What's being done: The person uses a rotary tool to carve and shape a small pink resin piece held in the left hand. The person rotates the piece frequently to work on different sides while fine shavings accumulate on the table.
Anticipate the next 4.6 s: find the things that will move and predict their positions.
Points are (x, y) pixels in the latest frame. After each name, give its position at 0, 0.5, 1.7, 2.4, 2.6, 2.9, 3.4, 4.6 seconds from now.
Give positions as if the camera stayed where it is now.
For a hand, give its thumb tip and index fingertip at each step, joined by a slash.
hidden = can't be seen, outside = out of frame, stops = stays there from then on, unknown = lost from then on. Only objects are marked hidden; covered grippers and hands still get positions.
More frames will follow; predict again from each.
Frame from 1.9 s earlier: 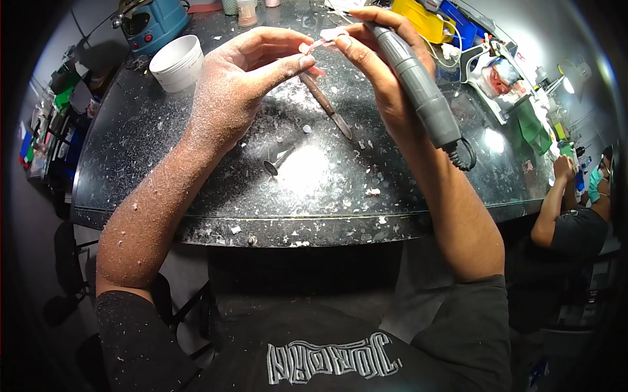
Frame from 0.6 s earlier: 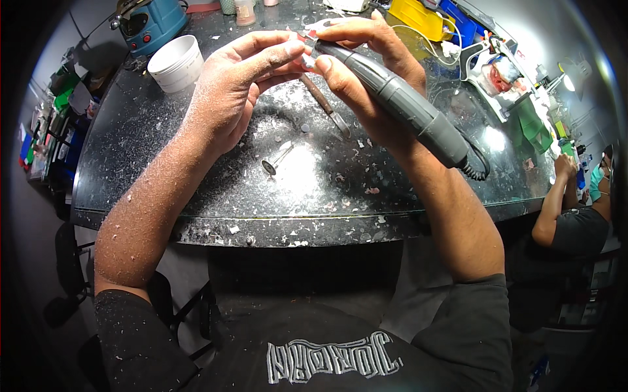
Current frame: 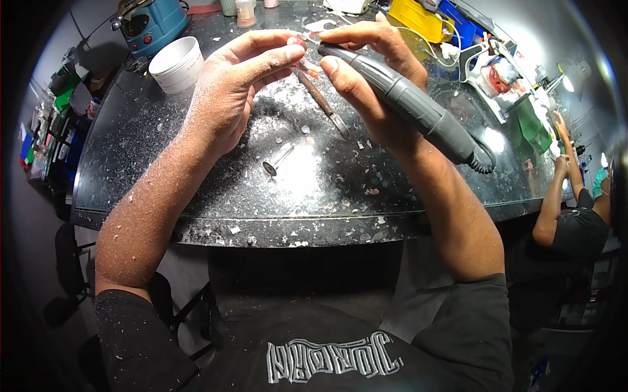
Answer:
gray rotary tool: (405, 97) (401, 97) (402, 100) (410, 94) (405, 96) (403, 98) (396, 105) (423, 71)
small pink resin denture piece: (311, 47) hidden (298, 31) (272, 36) (269, 36) (271, 36) (271, 38) (290, 47)
right hand: (321, 70)/(329, 41) (317, 70)/(325, 41) (317, 76)/(321, 44) (331, 70)/(328, 43) (323, 72)/(322, 44) (316, 77)/(321, 46) (309, 84)/(312, 55) (341, 49)/(331, 38)

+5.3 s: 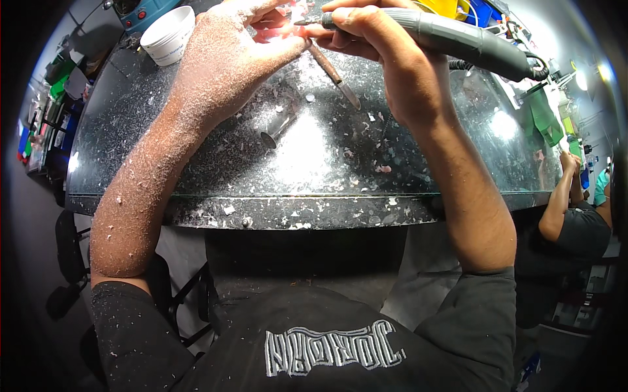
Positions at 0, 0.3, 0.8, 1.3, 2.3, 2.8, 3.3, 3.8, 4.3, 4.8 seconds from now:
gray rotary tool: (440, 34) (435, 33) (430, 44) (433, 53) (429, 62) (456, 67) (432, 76) stops
small pink resin denture piece: (289, 23) (288, 23) (294, 20) (293, 22) (320, 5) (329, 4) (319, 7) stops
left hand: (301, 40)/outside (300, 41)/(287, 1) (298, 42)/(289, 9) (310, 33)/(292, 6) (304, 9)/(313, 1) (292, 7)/outside (292, 8)/outside (290, 11)/outside (294, 12)/outside (296, 11)/outside
right hand: (341, 13)/(331, 7) (333, 20)/(328, 17) (325, 29)/(318, 18) (338, 21)/(332, 2) (338, 18)/outside (354, 10)/outside (334, 33)/outside (330, 36)/outside stops

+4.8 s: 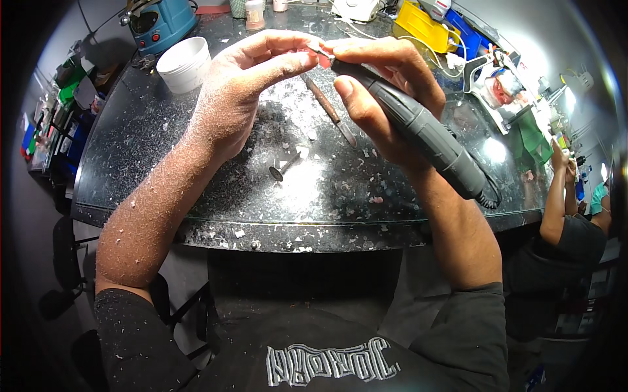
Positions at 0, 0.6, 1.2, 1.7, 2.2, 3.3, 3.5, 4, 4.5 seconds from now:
left hand: (306, 60)/(312, 45) (300, 58)/(317, 44) (301, 61)/(314, 42) (299, 57)/(315, 44) (299, 58)/(315, 45) (300, 57)/(319, 42) (298, 52)/(322, 42) stops
right hand: (336, 87)/(343, 55) (345, 86)/(350, 55) (343, 91)/(347, 60) (339, 90)/(347, 59) (337, 90)/(345, 59) (344, 88)/(346, 53) (342, 90)/(345, 53) (344, 92)/(345, 56) (348, 81)/(357, 50)

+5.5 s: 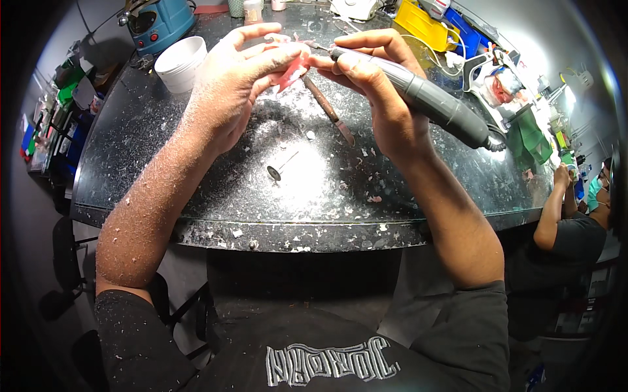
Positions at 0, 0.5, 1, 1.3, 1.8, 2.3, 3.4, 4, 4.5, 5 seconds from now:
gray rotary tool: (414, 91) (413, 91) (418, 87) (415, 88) (415, 92) (411, 105) (431, 105) (408, 101) (420, 108) (392, 132)
small pink resin denture piece: (291, 62) (291, 50) (292, 51) (291, 52) (292, 52) (303, 61) (292, 56) (308, 64) (311, 53) (302, 54)
left hand: (286, 44)/(288, 32) (291, 44)/(295, 21) (291, 47)/(297, 18) (294, 44)/(299, 17) (289, 43)/(299, 28) (287, 42)/(295, 39) (285, 44)/(306, 30) (295, 43)/(313, 40) (296, 54)/(293, 50) (296, 65)/(287, 65)
right hand: (345, 61)/(341, 43) (350, 63)/(338, 47) (351, 61)/(338, 50) (347, 63)/(334, 52) (342, 68)/(337, 50) (333, 77)/(333, 51) (351, 54)/(363, 27) (331, 68)/(344, 26) (351, 57)/(358, 27) (315, 88)/(335, 51)

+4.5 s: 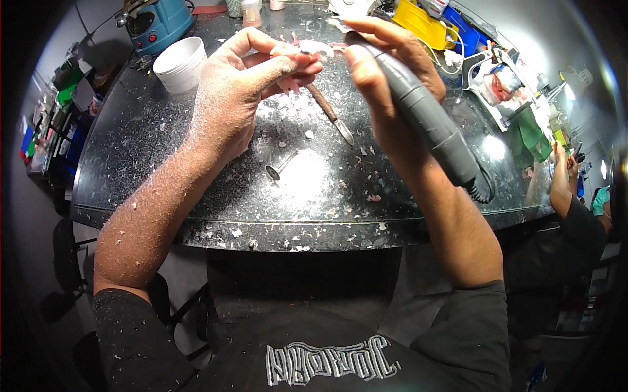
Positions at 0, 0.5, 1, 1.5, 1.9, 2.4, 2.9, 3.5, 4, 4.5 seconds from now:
gray rotary tool: (419, 106) (390, 131) (388, 134) (388, 134) (384, 135) (386, 135) (385, 136) (419, 108) (409, 109) (409, 106)
small pink resin denture piece: (308, 52) (299, 53) (299, 56) (298, 57) (295, 56) (295, 56) (293, 57) (303, 52) (314, 53) (309, 57)
left hand: (293, 53)/(290, 49) (293, 64)/(284, 64) (297, 64)/(287, 68) (300, 63)/(288, 68) (299, 62)/(288, 68) (298, 63)/(287, 68) (298, 64)/(285, 69) (295, 58)/(287, 59) (311, 66)/(318, 51) (306, 63)/(303, 55)
right hand: (349, 56)/(355, 25) (312, 87)/(332, 49) (315, 90)/(331, 55) (317, 87)/(332, 55) (316, 90)/(331, 57) (314, 89)/(327, 56) (314, 90)/(328, 57) (336, 62)/(357, 26) (340, 56)/(354, 23) (340, 56)/(349, 24)

